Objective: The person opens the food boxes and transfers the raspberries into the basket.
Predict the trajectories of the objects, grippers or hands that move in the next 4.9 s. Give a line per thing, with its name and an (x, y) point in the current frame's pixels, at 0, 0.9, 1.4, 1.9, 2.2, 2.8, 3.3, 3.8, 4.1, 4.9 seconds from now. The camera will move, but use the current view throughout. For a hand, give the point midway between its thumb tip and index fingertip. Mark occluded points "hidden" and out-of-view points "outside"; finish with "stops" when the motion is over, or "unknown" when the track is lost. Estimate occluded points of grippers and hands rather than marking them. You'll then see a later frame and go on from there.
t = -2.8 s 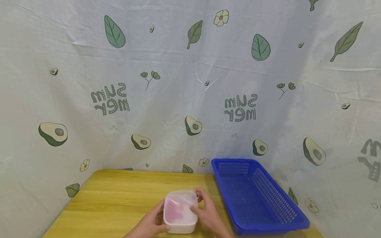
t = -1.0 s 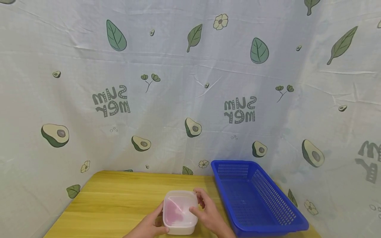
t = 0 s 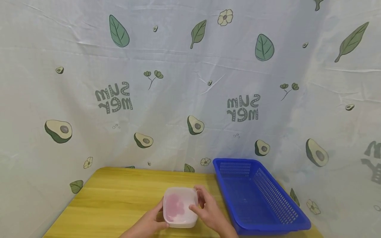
translucent plastic lid: (181, 205) (182, 204) (180, 206) (196, 181) (197, 184) (197, 189) (201, 192) stops
right hand: (197, 201) (200, 200) (197, 201) (212, 185) (209, 187) (208, 194) (209, 203) (208, 212) (206, 210) (202, 193)

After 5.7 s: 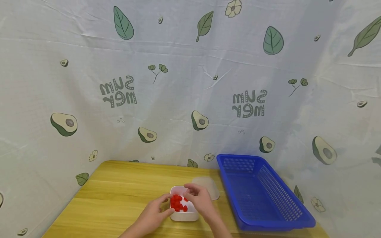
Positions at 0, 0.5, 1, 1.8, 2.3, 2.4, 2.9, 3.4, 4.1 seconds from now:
right hand: (190, 192) (187, 195) (186, 197) (184, 200) (184, 201) (184, 201) (185, 199) (184, 202) (184, 205)

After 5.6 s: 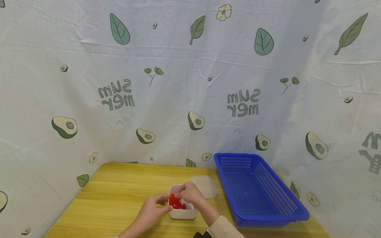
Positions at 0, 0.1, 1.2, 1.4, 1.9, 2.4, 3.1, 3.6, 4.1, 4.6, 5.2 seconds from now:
red raspberry: (173, 195) (173, 194) (200, 174) (208, 172) (222, 170) (231, 170) (240, 175) (244, 178) hidden hidden hidden
right hand: (182, 197) (182, 196) (208, 176) (215, 174) (230, 171) (240, 171) (251, 176) (257, 177) (248, 175) (235, 169) (217, 171)

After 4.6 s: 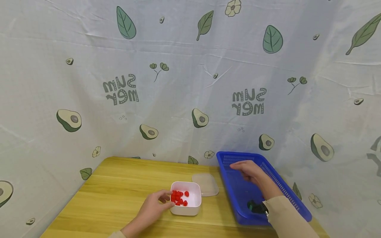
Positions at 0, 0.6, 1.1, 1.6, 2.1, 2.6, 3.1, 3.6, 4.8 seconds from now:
right hand: (238, 168) (220, 170) (206, 176) (193, 181) (185, 185) (182, 189) (181, 192) stops

